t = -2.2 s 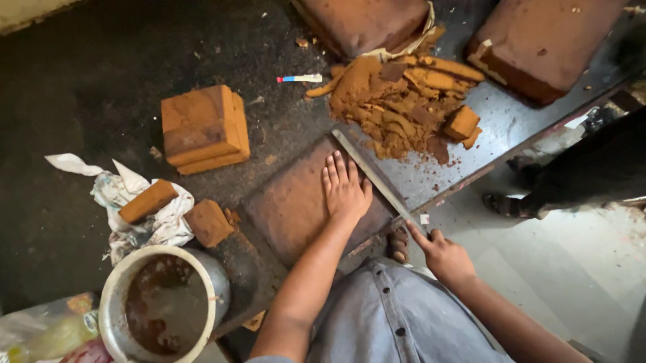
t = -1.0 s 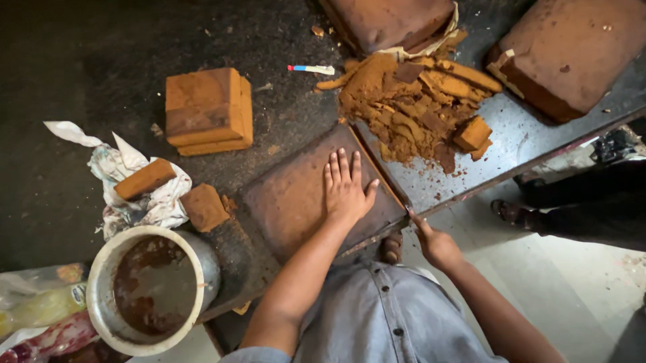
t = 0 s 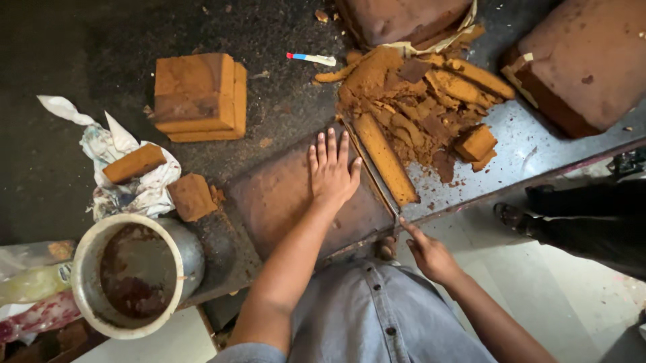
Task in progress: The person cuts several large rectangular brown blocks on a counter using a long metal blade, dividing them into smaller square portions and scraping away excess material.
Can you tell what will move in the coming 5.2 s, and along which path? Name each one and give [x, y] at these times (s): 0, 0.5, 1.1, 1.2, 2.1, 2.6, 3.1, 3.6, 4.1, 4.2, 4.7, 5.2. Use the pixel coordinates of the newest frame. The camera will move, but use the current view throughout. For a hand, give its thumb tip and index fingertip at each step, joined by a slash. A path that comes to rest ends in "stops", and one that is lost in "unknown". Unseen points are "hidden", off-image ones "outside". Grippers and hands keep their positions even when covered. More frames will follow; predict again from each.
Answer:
long metal knife: [376, 182] [389, 193] [373, 123] [364, 91] [354, 174] [341, 172] [349, 177] [347, 169] [353, 174] [353, 173] [363, 188] [361, 142]
brown cake slab: [308, 197] [308, 197] [305, 206] [321, 195] [295, 193] stops
left hand: [359, 158]/[344, 130] [365, 154]/[346, 127] [370, 271]/[367, 248] [350, 244]/[336, 218] [329, 175]/[304, 149] [333, 172]/[311, 145] [335, 174]/[315, 145] [334, 171]/[314, 143] [336, 170]/[314, 141] [336, 172]/[316, 144] [337, 173]/[316, 144] [359, 224]/[354, 197]
right hand: [405, 239]/[400, 213] [424, 269]/[423, 242] [396, 174]/[404, 168] [393, 155]/[399, 144] [389, 229]/[390, 208] [391, 246]/[380, 223] [396, 252]/[390, 231] [392, 239]/[389, 219] [395, 242]/[393, 221] [390, 232]/[386, 213] [398, 250]/[397, 233] [393, 213]/[398, 204]

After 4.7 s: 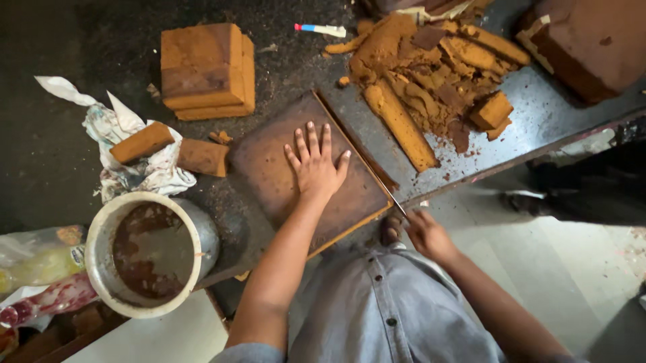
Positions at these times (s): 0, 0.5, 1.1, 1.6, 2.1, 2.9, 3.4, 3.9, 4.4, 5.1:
long metal knife: [371, 169] [368, 122] [370, 139] [368, 90] [389, 125] [372, 156] [368, 151] [373, 165] [377, 164] [349, 99]
brown cake slab: [308, 173] [306, 176] [307, 183] [313, 184] [309, 181] [309, 181] [309, 181] [309, 181] [309, 181] [324, 184]
left hand: [347, 153]/[324, 124] [371, 203]/[364, 176] [293, 131]/[267, 116] [269, 197]/[227, 192] [333, 184]/[309, 166] [364, 157]/[346, 130] [362, 156]/[342, 128] [364, 159]/[346, 129] [361, 158]/[346, 129] [262, 184]/[249, 178]
right hand: [408, 230]/[406, 212] [402, 193]/[407, 183] [403, 214]/[404, 207] [401, 163]/[409, 161] [409, 175]/[403, 146] [410, 224]/[408, 202] [403, 214]/[400, 192] [412, 226]/[413, 207] [410, 222]/[410, 203] [389, 160]/[390, 156]

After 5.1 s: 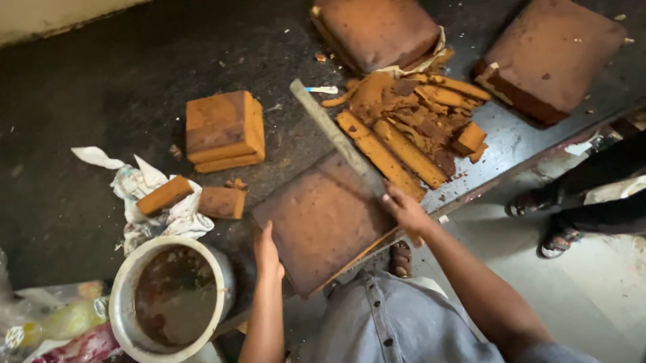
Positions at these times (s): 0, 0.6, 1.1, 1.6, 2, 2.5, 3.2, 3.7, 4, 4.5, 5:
long metal knife: [345, 146] [357, 129] [401, 144] [371, 190] [374, 192] [372, 189] [373, 187] [375, 192] [376, 191] [384, 200] [375, 203]
brown cake slab: [325, 222] [315, 216] [323, 199] stops
left hand: [267, 223]/[254, 220] [295, 247]/[268, 262] [327, 194]/[290, 177] [365, 191]/[348, 165] [365, 191]/[348, 165] [366, 191]/[348, 166] [366, 191]/[349, 164] [366, 194]/[350, 166] [367, 194]/[349, 166] [368, 197]/[348, 170] [381, 220]/[363, 188]
right hand: [384, 199]/[385, 195] [377, 168]/[380, 167] [418, 210]/[418, 187] [402, 249]/[402, 232] [406, 253]/[405, 237] [413, 250]/[406, 233] [405, 242]/[401, 231] [407, 238]/[403, 229] [405, 235]/[401, 227] [415, 246]/[412, 241] [409, 263]/[406, 248]

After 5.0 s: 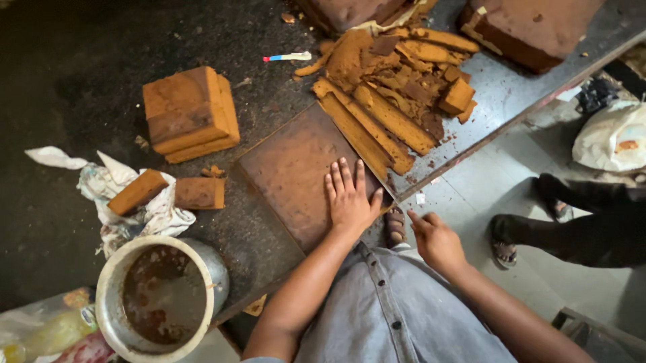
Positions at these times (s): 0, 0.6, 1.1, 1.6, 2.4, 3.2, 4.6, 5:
long metal knife: [371, 173] [380, 184] [382, 184] [364, 157] [379, 177] [351, 143] [324, 183] [326, 184]
brown cake slab: [311, 176] [311, 176] [311, 176] [311, 176] [311, 176] [315, 209] [321, 185] [321, 185]
left hand: [380, 191]/[356, 160] [380, 193]/[355, 161] [379, 192]/[356, 160] [336, 135]/[317, 117] [336, 135]/[315, 116] [278, 211]/[252, 213] [317, 198]/[291, 179] [323, 198]/[298, 178]
right hand: [415, 228]/[409, 214] [426, 239]/[420, 225] [420, 231]/[416, 218] [408, 205]/[400, 188] [420, 219]/[415, 210] [386, 204]/[387, 188] [374, 227]/[378, 220] [375, 228]/[378, 223]

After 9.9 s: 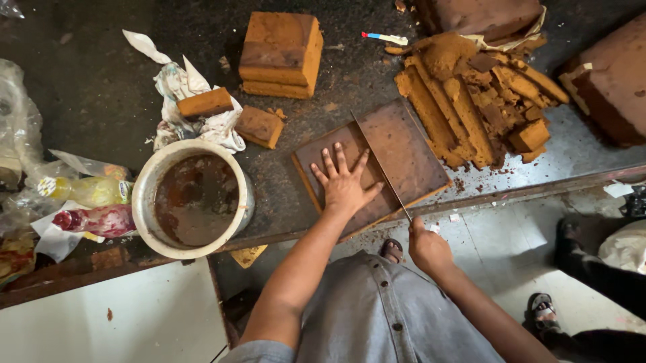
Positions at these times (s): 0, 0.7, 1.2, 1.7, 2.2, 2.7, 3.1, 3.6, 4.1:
long metal knife: [385, 172] [387, 182] [393, 199] [400, 219] [420, 187] [436, 169] [416, 190] [440, 113] [442, 97]
brown cake slab: [370, 167] [370, 167] [370, 167] [370, 167] [366, 212] [357, 216] [355, 220] [336, 194] [351, 184]
brown rectangular cake half: hidden hidden hidden [403, 158] [430, 143] [432, 142] [432, 142] [423, 141] [429, 131]
left hand: [382, 186]/[365, 149] [382, 188]/[366, 151] [383, 189]/[366, 153] [379, 188]/[356, 152] [327, 196]/[293, 173] [368, 185]/[349, 177] [326, 201]/[301, 176] [319, 217]/[283, 201] [353, 159]/[332, 151]
right hand: [411, 230]/[416, 228] [417, 237]/[421, 232] [423, 250]/[425, 245] [419, 259]/[422, 256] [443, 221]/[447, 219] [432, 227]/[432, 225] [419, 241]/[416, 231] [430, 177]/[429, 170] [438, 150]/[453, 115]

